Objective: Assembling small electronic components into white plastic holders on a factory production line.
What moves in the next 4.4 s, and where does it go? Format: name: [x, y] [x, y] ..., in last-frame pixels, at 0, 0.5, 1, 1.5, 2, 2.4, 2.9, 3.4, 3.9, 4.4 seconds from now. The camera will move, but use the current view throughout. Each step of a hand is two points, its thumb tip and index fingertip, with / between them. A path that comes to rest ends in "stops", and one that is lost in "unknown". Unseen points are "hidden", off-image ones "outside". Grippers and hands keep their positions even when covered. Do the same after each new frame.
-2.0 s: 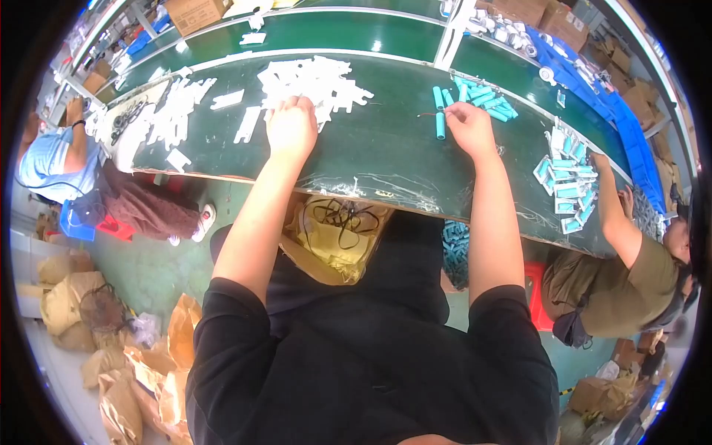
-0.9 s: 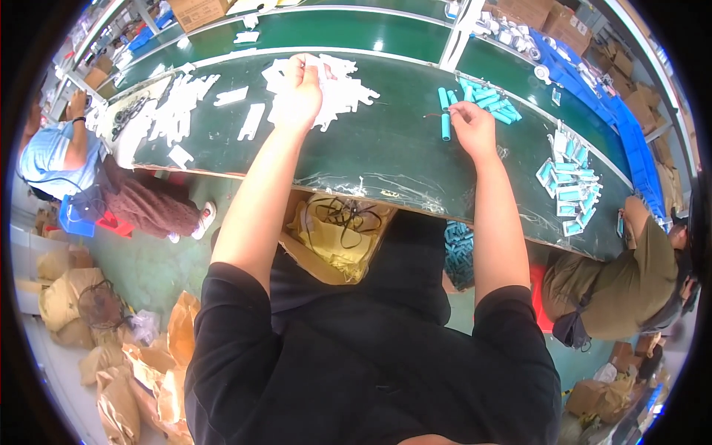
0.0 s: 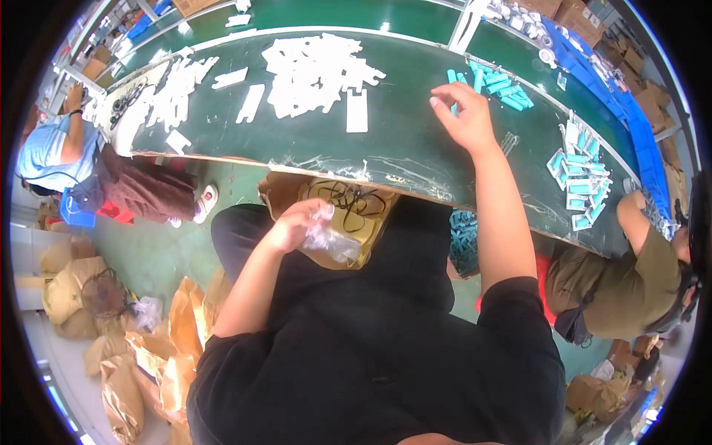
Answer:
white plastic holder: [356, 111] [356, 111] [356, 111] [391, 157] [391, 148] [394, 154] [395, 160] [392, 146] stops
teal battery with wire: [454, 109] [453, 108] [455, 103] [455, 104] [456, 104] [456, 104] [455, 105] [458, 109] [405, 140] [401, 148]
clear plastic bag: [330, 237] [345, 225] [352, 233] stops
yellow adhesive backing strip: hidden hidden hidden hidden hidden hidden hidden [391, 134] [366, 113] [374, 121]
left hand: [313, 221]/[328, 215] [339, 228]/[354, 224] [353, 152]/[364, 134] [385, 176]/[388, 173] [381, 172]/[383, 170] [386, 168]/[389, 165] [387, 167]/[393, 161] [389, 135]/[394, 134] [362, 110]/[364, 112] [371, 119]/[372, 121]
right hand: [435, 103]/[436, 94] [452, 98]/[459, 92] [453, 109]/[453, 95] [448, 111]/[449, 101] [447, 111]/[447, 102] [447, 112]/[448, 101] [445, 114]/[447, 102] [452, 121]/[450, 101] [406, 157]/[405, 128] [401, 170]/[399, 141]

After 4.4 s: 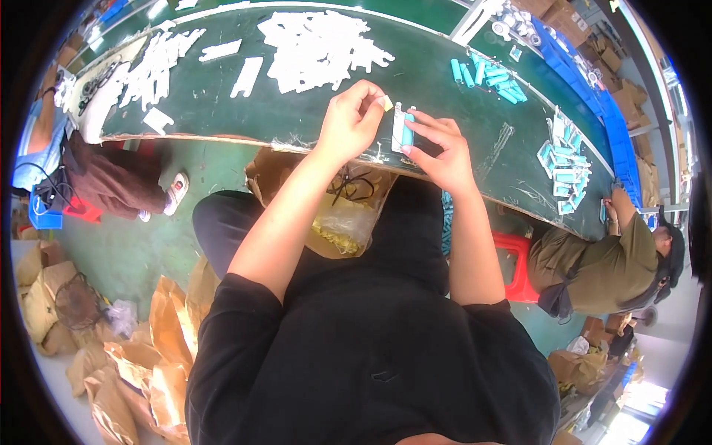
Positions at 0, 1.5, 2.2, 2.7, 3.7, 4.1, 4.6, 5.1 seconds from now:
white plastic holder: [402, 130] [417, 133] [563, 186] hidden hidden hidden hidden hidden
teal battery with wire: [408, 131] [420, 138] [565, 186] hidden hidden hidden hidden hidden
white plastic holder: hidden [282, 66] [295, 73] [371, 99] [408, 138] [407, 138] [406, 122] [407, 113]
left hand: [383, 100]/[383, 102] [293, 78]/[270, 65] [311, 74]/[299, 48] [375, 75]/[363, 51] [408, 128]/[417, 116] [406, 133]/[415, 119] [400, 105]/[412, 96] [401, 101]/[409, 81]
right hand: [407, 153]/[408, 123] [408, 162]/[422, 133] [554, 187]/[568, 183] [510, 171]/[519, 160] unknown

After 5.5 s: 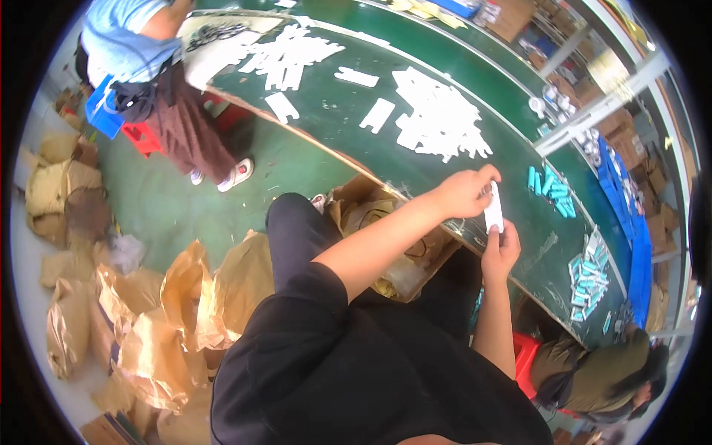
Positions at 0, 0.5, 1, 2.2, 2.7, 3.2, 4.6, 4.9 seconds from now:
white plastic holder: [493, 207] [486, 200] [489, 205] [471, 194] [481, 213] [484, 211] [483, 211] [486, 204]
left hand: [490, 196]/[497, 179] [480, 193]/[488, 179] [482, 193]/[481, 188] [462, 187]/[474, 187] [480, 208]/[488, 196] [483, 200]/[491, 191] [484, 197]/[495, 181] [485, 191]/[497, 175]
right hand: [496, 225]/[497, 222] [477, 224]/[486, 212] [488, 224]/[493, 217] [477, 214]/[482, 201] [477, 229]/[487, 214] stops

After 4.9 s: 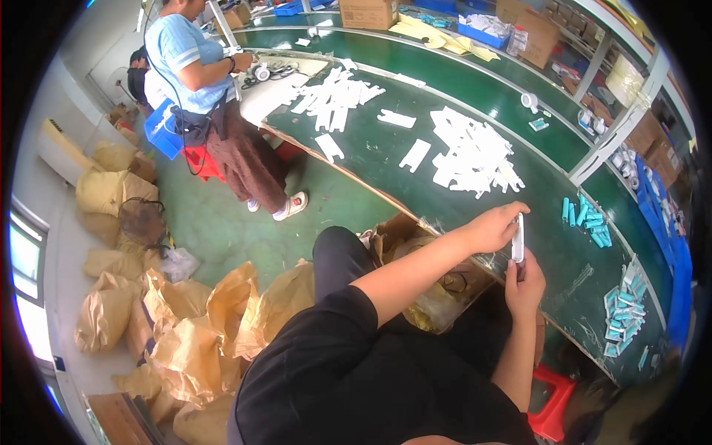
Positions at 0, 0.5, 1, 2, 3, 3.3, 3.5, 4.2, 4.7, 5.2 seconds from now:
white plastic holder: [518, 238] [520, 245] [540, 225] [524, 248] [515, 245] [607, 195] hidden hidden hidden hidden
white plastic holder: hidden hidden hidden hidden hidden hidden hidden hidden [442, 166] [485, 211]
left hand: [517, 224]/[528, 208] [519, 232]/[533, 216] [512, 213]/[515, 194] [518, 254]/[515, 241] [513, 250]/[516, 236] [512, 238]/[517, 215] [512, 238]/[516, 226] [518, 243]/[514, 234] [449, 179]/[436, 153] [469, 225]/[478, 219]
right hand: [514, 263]/[522, 247] [516, 263]/[523, 251] [548, 239]/[545, 241] [526, 249]/[528, 242] [520, 250]/[526, 244] [616, 221]/[615, 224] unknown

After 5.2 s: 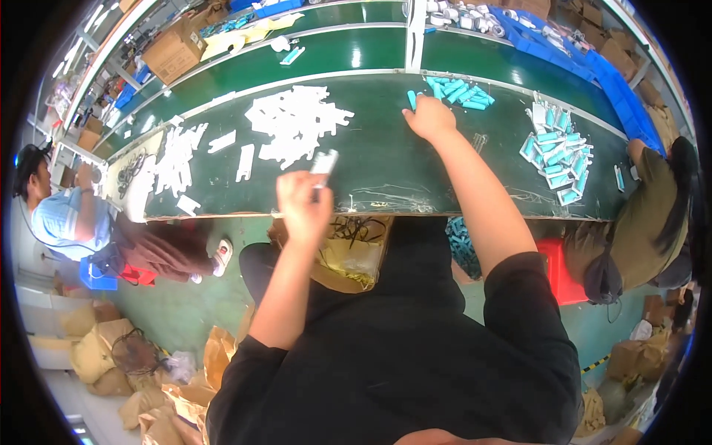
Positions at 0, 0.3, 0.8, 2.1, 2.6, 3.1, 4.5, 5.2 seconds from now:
white plastic holder: [324, 166] [369, 177] [381, 179] [376, 181] [372, 178] [372, 178] [369, 189] [373, 188]
teal battery with wire: [413, 101] [410, 102] [409, 154] [403, 170] [392, 162] [401, 150] [391, 160] [369, 189]
yellow adhesive backing strip: hidden hidden hidden hidden [349, 171] [324, 225] hidden hidden
left hand: [322, 186]/[323, 177] [368, 204]/[374, 190] [369, 197]/[371, 192] [369, 182]/[372, 172] [349, 179]/[349, 178] [327, 244]/[327, 236] [382, 207]/[377, 144] [385, 211]/[374, 144]
right hand: [411, 113]/[423, 111] [414, 108]/[424, 108] [414, 158]/[430, 163] [407, 175]/[405, 154] [407, 174]/[397, 155] [411, 166]/[407, 145] [400, 166]/[399, 149] [386, 203]/[381, 180]

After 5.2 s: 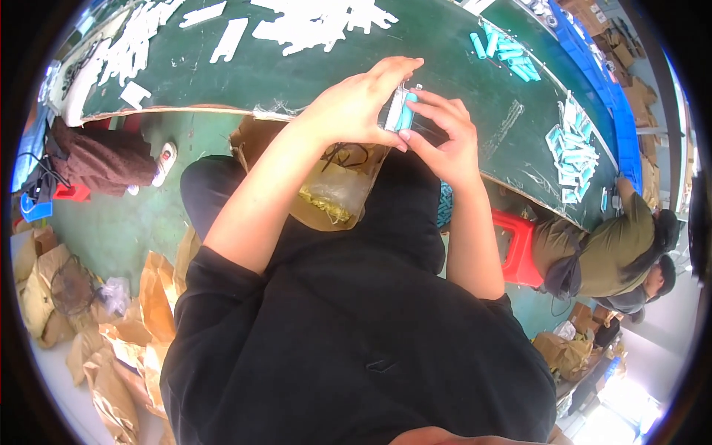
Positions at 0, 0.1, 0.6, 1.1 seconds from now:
teal battery with wire: [407, 112] [407, 112] [404, 114] [388, 107]
left hand: [402, 142]/[422, 62] [403, 143]/[422, 63] [404, 143]/[422, 70] [386, 154]/[407, 60]
right hand: [407, 134]/[412, 105] [406, 134]/[411, 105] [407, 137]/[406, 109] [386, 141]/[392, 106]

